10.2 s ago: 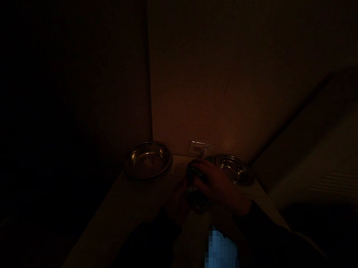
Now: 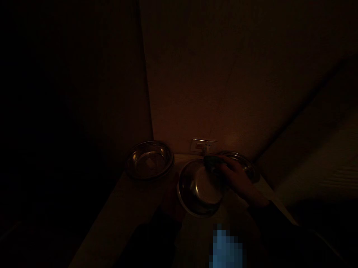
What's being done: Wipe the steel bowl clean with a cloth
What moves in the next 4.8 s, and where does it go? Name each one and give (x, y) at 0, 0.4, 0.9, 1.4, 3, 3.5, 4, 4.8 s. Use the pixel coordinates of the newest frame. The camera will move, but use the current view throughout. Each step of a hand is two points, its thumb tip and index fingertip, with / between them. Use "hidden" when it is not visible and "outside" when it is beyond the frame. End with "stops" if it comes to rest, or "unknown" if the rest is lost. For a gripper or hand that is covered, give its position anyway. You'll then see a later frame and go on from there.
dark green cloth: (215, 166) (220, 170) (214, 185) (211, 185) (214, 189) (212, 188) (209, 192) (209, 188)
right hand: (216, 163)/(209, 158) (223, 169)/(215, 161) (217, 195)/(208, 182) (213, 193)/(206, 181) (218, 191)/(213, 181) (216, 190)/(209, 179) (212, 200)/(201, 190) (211, 197)/(202, 184)

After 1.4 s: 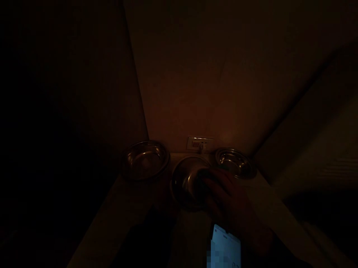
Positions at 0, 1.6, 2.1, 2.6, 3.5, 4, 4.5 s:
dark green cloth: (206, 182) (210, 186) (208, 186) (204, 190) (205, 185) (204, 190) (204, 191)
right hand: (208, 191)/(201, 179) (213, 188)/(208, 179) (212, 188)/(204, 177) (208, 198)/(196, 188) (207, 194)/(197, 182) (210, 200)/(198, 191) (211, 200)/(200, 192)

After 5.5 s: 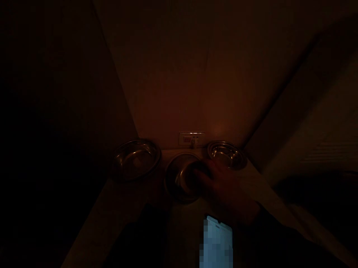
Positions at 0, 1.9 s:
dark green cloth: (198, 174) (213, 177)
left hand: (167, 168)/(177, 166) (167, 173)/(169, 167)
right hand: (204, 176)/(194, 170) (215, 183)/(208, 173)

